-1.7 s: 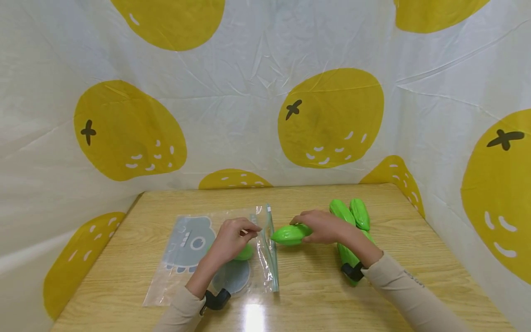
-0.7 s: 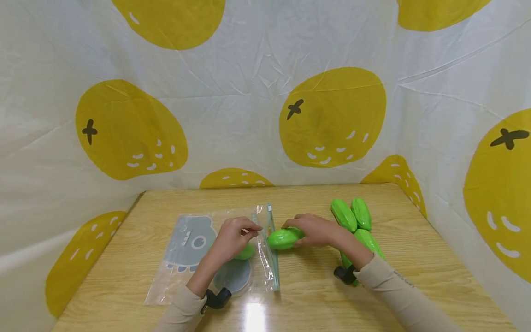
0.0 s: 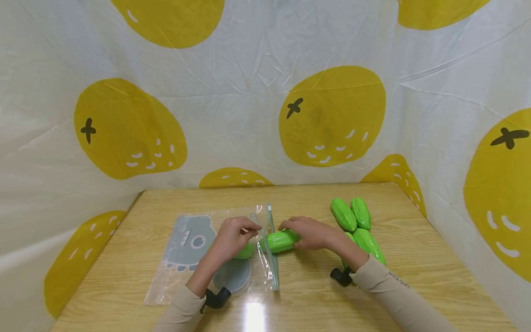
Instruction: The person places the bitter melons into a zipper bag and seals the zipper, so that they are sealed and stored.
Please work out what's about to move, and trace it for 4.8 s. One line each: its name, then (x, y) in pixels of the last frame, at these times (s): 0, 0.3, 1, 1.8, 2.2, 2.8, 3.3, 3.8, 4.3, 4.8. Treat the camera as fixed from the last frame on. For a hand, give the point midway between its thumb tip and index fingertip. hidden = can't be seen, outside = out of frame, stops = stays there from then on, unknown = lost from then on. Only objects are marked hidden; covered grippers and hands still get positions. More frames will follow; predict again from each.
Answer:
green bitter melon: (237, 249) (237, 249) (229, 248) (217, 246) (214, 245) (212, 245) (202, 244) (195, 249) stops
green bitter melon: (280, 242) (278, 243) (273, 246) (264, 247) (259, 248) (255, 249) (245, 253) (230, 261) stops
right hand: (293, 239) (295, 240) (289, 242) (281, 245) (278, 248) (278, 253) (272, 251) (265, 253) (271, 244) (282, 233)

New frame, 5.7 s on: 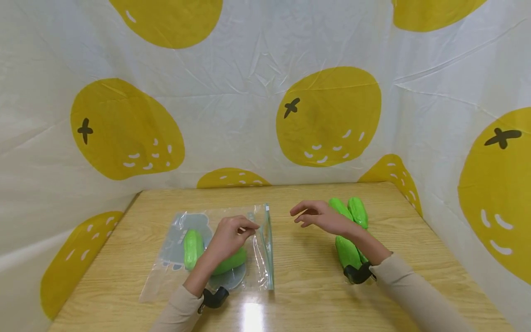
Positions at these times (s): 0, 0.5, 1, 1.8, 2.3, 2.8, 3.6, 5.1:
green bitter melon: (358, 212) (358, 212) (358, 212) (358, 213) (360, 215) (364, 217) (369, 213) (348, 205)
right hand: (301, 217) (320, 202) (340, 194) (362, 208) (370, 213) (376, 216) (376, 215) (353, 210)

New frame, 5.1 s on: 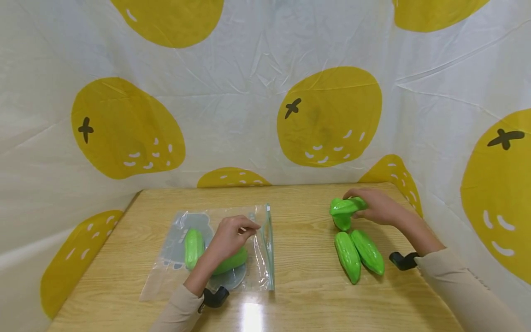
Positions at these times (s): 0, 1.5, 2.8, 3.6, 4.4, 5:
green bitter melon: (348, 206) (322, 214) (315, 220) (305, 224) (298, 228) (291, 233)
right hand: (354, 210) (329, 214) (325, 220) (315, 224) (309, 229) (301, 232)

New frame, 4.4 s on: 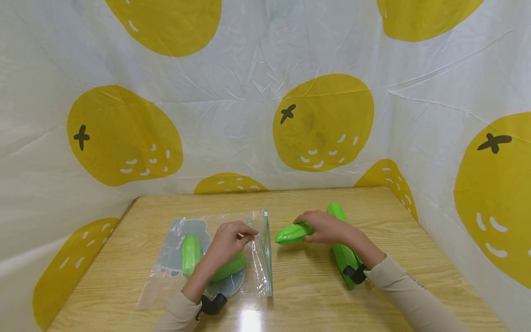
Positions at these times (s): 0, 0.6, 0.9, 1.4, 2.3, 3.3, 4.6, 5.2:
green bitter melon: (295, 232) (287, 237) (283, 241) (277, 245) (267, 247) (259, 246) (250, 247) (237, 247)
right hand: (305, 233) (298, 236) (293, 240) (287, 244) (284, 248) (275, 247) (274, 247) (266, 251)

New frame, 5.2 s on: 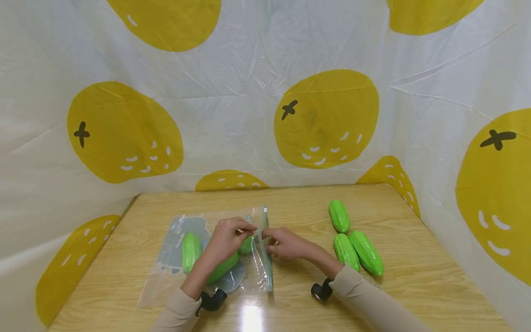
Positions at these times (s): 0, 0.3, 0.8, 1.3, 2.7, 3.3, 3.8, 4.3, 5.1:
green bitter melon: (238, 244) (228, 243) stops
right hand: (267, 248) (265, 248) (265, 249) (272, 241) (326, 212) (346, 208) (348, 212) (342, 214) (344, 216)

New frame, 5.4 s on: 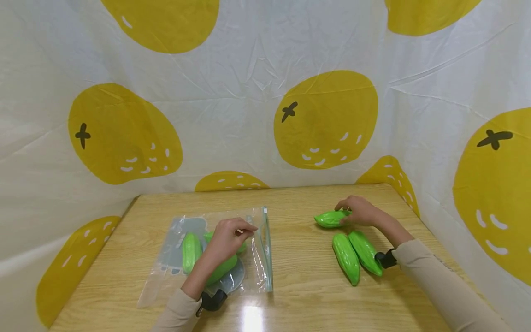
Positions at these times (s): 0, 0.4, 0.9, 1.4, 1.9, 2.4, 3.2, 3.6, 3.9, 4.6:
green bitter melon: (332, 219) (331, 220) (332, 220) (331, 219) (330, 216) (325, 213) (315, 217) (307, 218) (301, 221) (285, 227)
right hand: (344, 219) (343, 220) (343, 221) (342, 219) (340, 216) (337, 213) (327, 216) (319, 219) (312, 221) (297, 227)

